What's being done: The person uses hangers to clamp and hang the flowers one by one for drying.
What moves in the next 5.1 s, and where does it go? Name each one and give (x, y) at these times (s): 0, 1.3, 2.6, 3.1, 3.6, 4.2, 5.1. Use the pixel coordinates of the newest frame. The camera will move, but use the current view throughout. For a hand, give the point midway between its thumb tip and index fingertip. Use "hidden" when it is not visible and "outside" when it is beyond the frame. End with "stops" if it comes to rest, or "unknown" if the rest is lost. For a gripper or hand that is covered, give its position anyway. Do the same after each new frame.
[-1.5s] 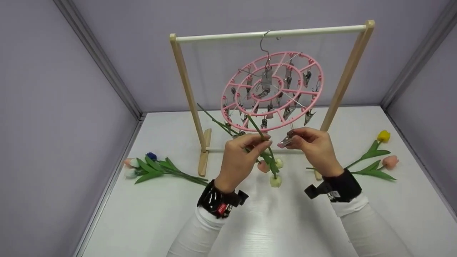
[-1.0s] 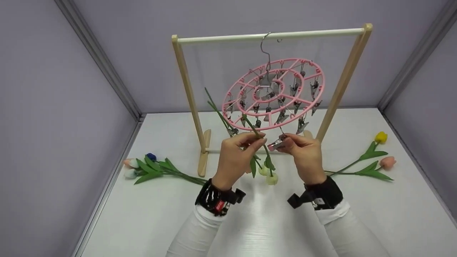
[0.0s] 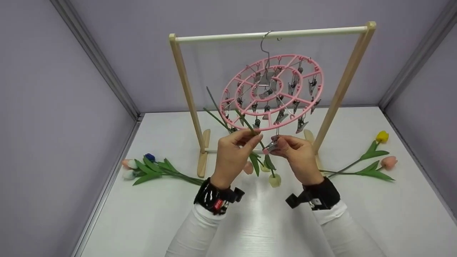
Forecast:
cream white tulip: (264, 146) (255, 144) (265, 142) stops
yellow tulip: (361, 158) (361, 158) (361, 158) (361, 158) (361, 158) (364, 159) (346, 146)
left hand: (263, 133) (246, 131) (251, 180) (260, 195) (267, 200) (270, 201) (283, 190)
right hand: (275, 138) (289, 144) (342, 162) (361, 171) (356, 160) (355, 162) (344, 141)

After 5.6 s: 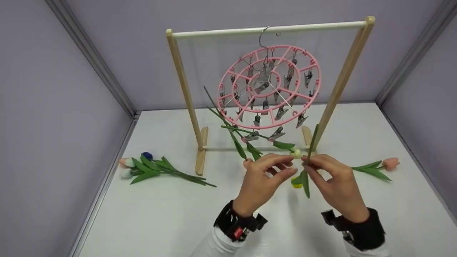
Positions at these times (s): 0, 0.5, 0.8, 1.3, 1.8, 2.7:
yellow tulip: (308, 158) (284, 171) (278, 174) (280, 176) (279, 168) (270, 164)
left hand: (294, 162) (287, 165) (284, 162) (285, 162) (285, 162) (275, 156)
right hand: (303, 163) (281, 177) (278, 180) (278, 177) (313, 121) (295, 121)

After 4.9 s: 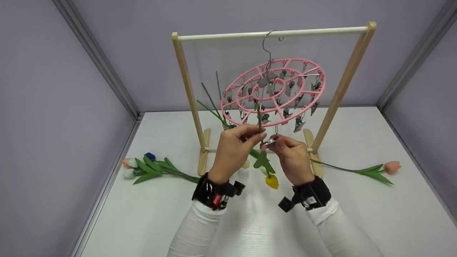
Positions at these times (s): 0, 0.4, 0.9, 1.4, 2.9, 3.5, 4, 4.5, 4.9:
yellow tulip: (262, 148) (263, 148) (259, 143) (262, 141) (269, 139) stops
pink tulip: (356, 171) (356, 171) (356, 171) (356, 171) (356, 171) (356, 171) (356, 169) (355, 169) (349, 177)
left hand: (266, 132) (265, 131) (258, 132) (254, 131) (244, 185) (249, 196) (256, 206) (264, 206) (270, 200)
right hand: (274, 137) (272, 136) (279, 138) (289, 148) (323, 168) (346, 166) (347, 169) (348, 170) (342, 178)

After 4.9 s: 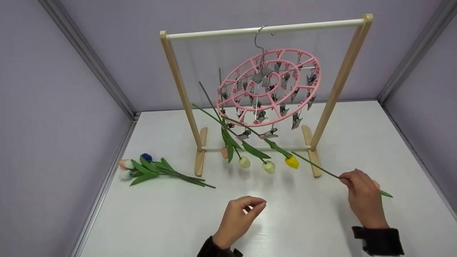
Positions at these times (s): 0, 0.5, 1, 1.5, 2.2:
pink tulip: (344, 179) (301, 196) (273, 189) (267, 184) (255, 169)
left hand: (266, 201) (276, 189) (278, 184) (272, 172) (266, 158)
right hand: (340, 177) (303, 192) (281, 191) (273, 191) (308, 117)

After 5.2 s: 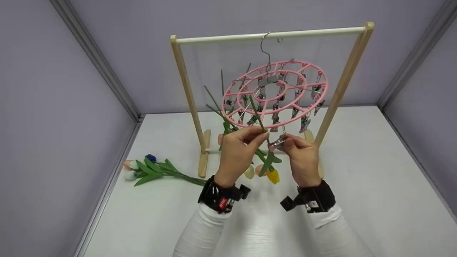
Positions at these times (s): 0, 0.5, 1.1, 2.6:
pink tulip: (268, 141) (268, 144) (264, 138) (279, 136)
left hand: (269, 133) (268, 133) (262, 131) (245, 164)
right hand: (283, 136) (277, 137) (285, 138) (311, 160)

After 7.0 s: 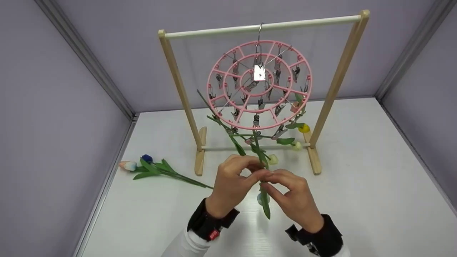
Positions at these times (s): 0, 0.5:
pale blue tulip: (263, 175) (253, 167)
left hand: (267, 168) (257, 166)
right hand: (262, 181) (276, 156)

